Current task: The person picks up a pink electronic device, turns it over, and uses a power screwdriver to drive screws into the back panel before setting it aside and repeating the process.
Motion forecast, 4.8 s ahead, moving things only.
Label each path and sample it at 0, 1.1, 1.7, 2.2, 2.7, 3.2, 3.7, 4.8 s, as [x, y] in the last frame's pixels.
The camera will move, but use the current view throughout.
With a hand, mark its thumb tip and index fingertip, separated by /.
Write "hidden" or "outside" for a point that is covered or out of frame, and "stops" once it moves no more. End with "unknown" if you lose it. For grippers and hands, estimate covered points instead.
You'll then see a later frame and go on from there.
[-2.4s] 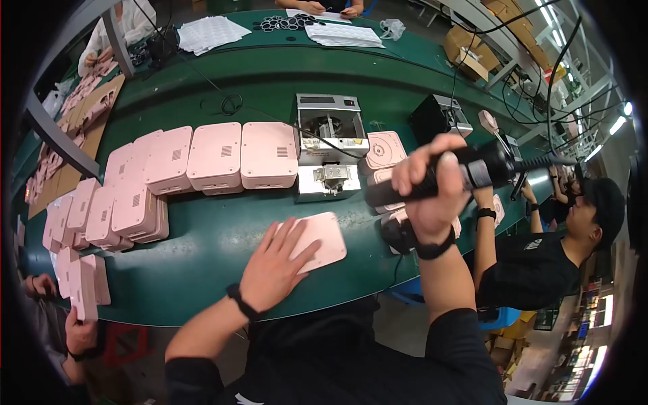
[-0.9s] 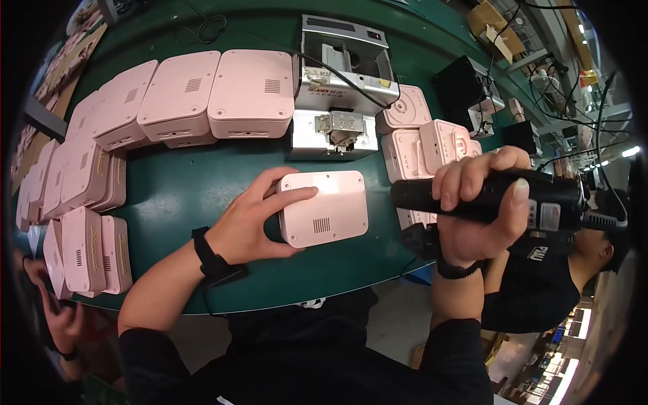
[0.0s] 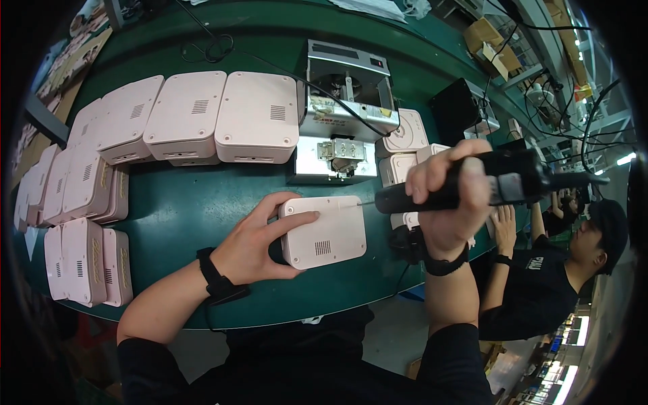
black power screwdriver: [468, 185] [441, 174] [459, 137] [387, 198] [399, 188] [461, 153] [461, 229] [459, 224]
pink electronic device: [324, 231] [324, 231] [324, 231] [321, 231] [319, 228] [317, 218] stops
left hand: [296, 267]/[317, 217] [300, 268]/[321, 218] [301, 263]/[320, 217] [303, 267]/[320, 219] [299, 263]/[317, 214] [293, 253]/[312, 202] stops
right hand: [486, 166]/[463, 153] [456, 155]/[430, 141] [479, 106]/[450, 97] [415, 186]/[381, 144] [425, 176]/[387, 140] [490, 113]/[455, 107] [493, 218]/[464, 199] [520, 197]/[473, 175]

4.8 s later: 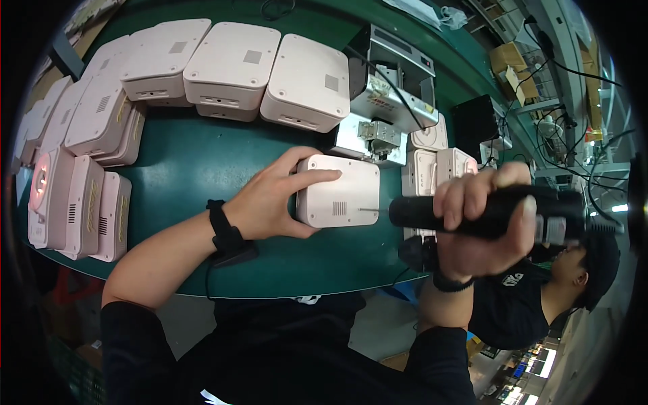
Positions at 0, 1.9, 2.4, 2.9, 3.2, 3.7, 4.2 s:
black power screwdriver: [488, 214] [429, 247] [489, 329] [462, 346] [458, 355] [456, 360] [460, 320]
pink electronic device: [338, 191] [340, 195] [340, 206] [456, 222] [495, 217] [482, 222] [482, 222]
left hand: [309, 225]/[338, 178] [313, 227]/[341, 180] [311, 239]/[332, 183] [465, 196]/[450, 211] [500, 191]/[496, 214] [499, 217]/[483, 227] [142, 226]/[98, 197]
right hand: [538, 199]/[504, 175] [460, 268]/[433, 206] [501, 370]/[514, 322] [446, 359]/[450, 341] [444, 363]/[448, 345] [442, 369]/[451, 350] [472, 334]/[460, 305]

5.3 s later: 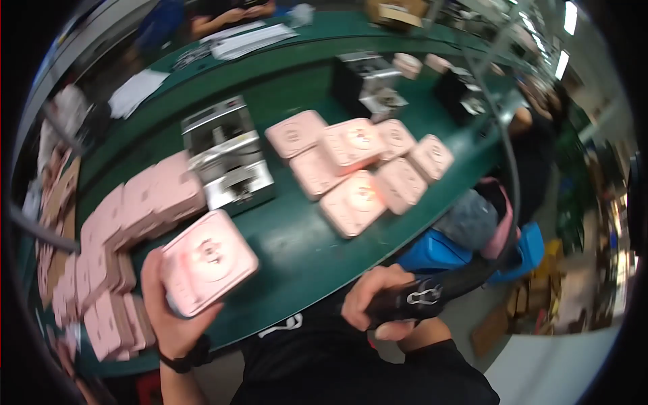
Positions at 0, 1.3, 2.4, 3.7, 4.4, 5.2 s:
black power screwdriver: [407, 302] [414, 278] [353, 195] [295, 149] [269, 139] [257, 155]
pink electronic device with glowing light: [208, 262] [425, 140] [425, 140] hidden hidden hidden
pink electronic device: [109, 324] [115, 317] [279, 242] [265, 238] [264, 237] [259, 235]
left hand: [217, 302]/[165, 249] [127, 312]/[87, 308] [275, 278]/[277, 234] [260, 270]/[257, 229] [261, 269]/[256, 228] [269, 270]/[256, 221]
right hand: [378, 334]/[366, 300] [432, 281]/[406, 262] [373, 168]/[348, 155] [283, 134]/[285, 134] [261, 112]/[257, 115] [252, 137]/[249, 135]

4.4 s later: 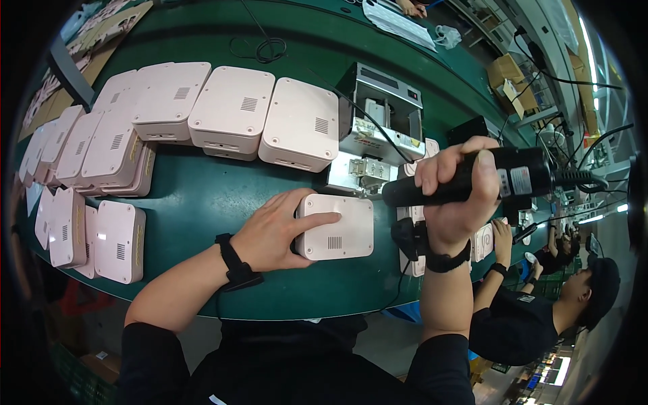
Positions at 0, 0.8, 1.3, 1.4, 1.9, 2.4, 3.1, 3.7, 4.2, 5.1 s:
black power screwdriver: [470, 179] [451, 184] [458, 188] [460, 189] [467, 194] [449, 174] [489, 196] [463, 204] [451, 204] [463, 247]
pink electronic device: [335, 227] [338, 225] [339, 226] [338, 226] [340, 225] [338, 227] [361, 239] [365, 236] [366, 235] [326, 222]
left hand: [310, 256]/[338, 216] [331, 268]/[344, 210] [342, 261]/[345, 205] [343, 258]/[343, 203] [341, 259]/[339, 204] [333, 266]/[338, 207] [338, 267]/[365, 224] [339, 262]/[370, 221] [336, 262]/[369, 221] [304, 249]/[331, 205]
right hand: [488, 155]/[468, 143] [468, 170]/[446, 152] unknown

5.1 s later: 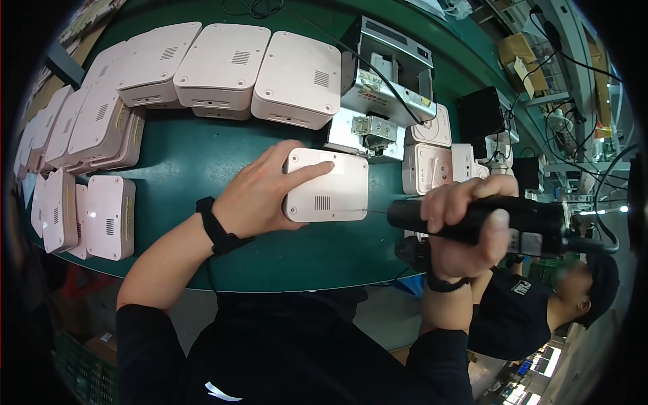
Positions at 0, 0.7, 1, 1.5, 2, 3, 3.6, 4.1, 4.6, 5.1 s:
black power screwdriver: [479, 222] [503, 176] [482, 186] [447, 242] [492, 160] [429, 261] [460, 386] [469, 366] [457, 305] [487, 267]
pink electronic device: [326, 186] [328, 187] [324, 184] [327, 185] [328, 185] [324, 182] [426, 273] [469, 227] [469, 227] hidden
pink electronic device: [109, 217] [109, 217] [109, 217] [109, 217] [109, 217] [109, 217] [109, 217] [109, 217] [109, 217] [275, 222]
left hand: [301, 216]/[332, 168] [303, 215]/[335, 170] [301, 214]/[330, 168] [304, 214]/[332, 167] [303, 215]/[332, 167] [299, 217]/[328, 169] [420, 248]/[417, 263] [444, 254]/[431, 261] [145, 238]/[108, 217] [255, 253]/[267, 211]
right hand: [503, 216]/[486, 185] [532, 163]/[507, 134] [525, 171]/[494, 142] [462, 253]/[445, 206] [534, 152]/[505, 120] [325, 304]/[363, 214] outside/[440, 386] [457, 385]/[459, 364] [481, 318]/[467, 286] [517, 277]/[499, 236]

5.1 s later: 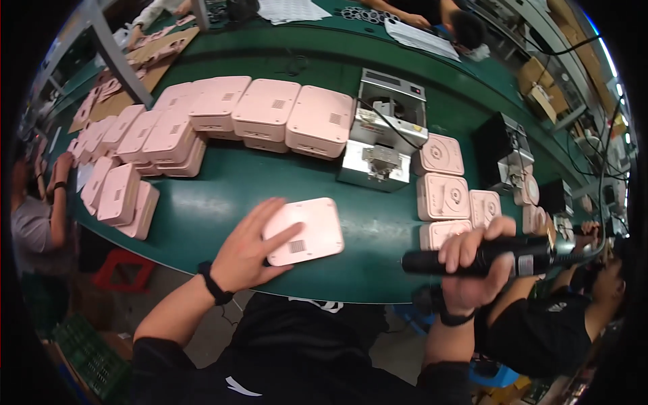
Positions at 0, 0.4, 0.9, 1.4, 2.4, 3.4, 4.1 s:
black power screwdriver: [481, 259] [478, 143] [464, 162] [454, 166] [430, 154] [432, 153] [422, 156]
pink electronic device: [303, 232] [359, 219] [350, 212] [350, 212] [351, 214] [374, 214] hidden
left hand: [284, 259]/[297, 220] [333, 247]/[359, 201] [325, 240]/[349, 196] [325, 241]/[350, 196] [328, 242]/[352, 198] [351, 242]/[378, 200] unknown
right hand: [512, 263]/[492, 231] [483, 109]/[470, 105] [471, 134]/[458, 133] [458, 145]/[448, 144] [435, 133]/[421, 132] [457, 129]/[427, 124] [430, 138]/[415, 134]

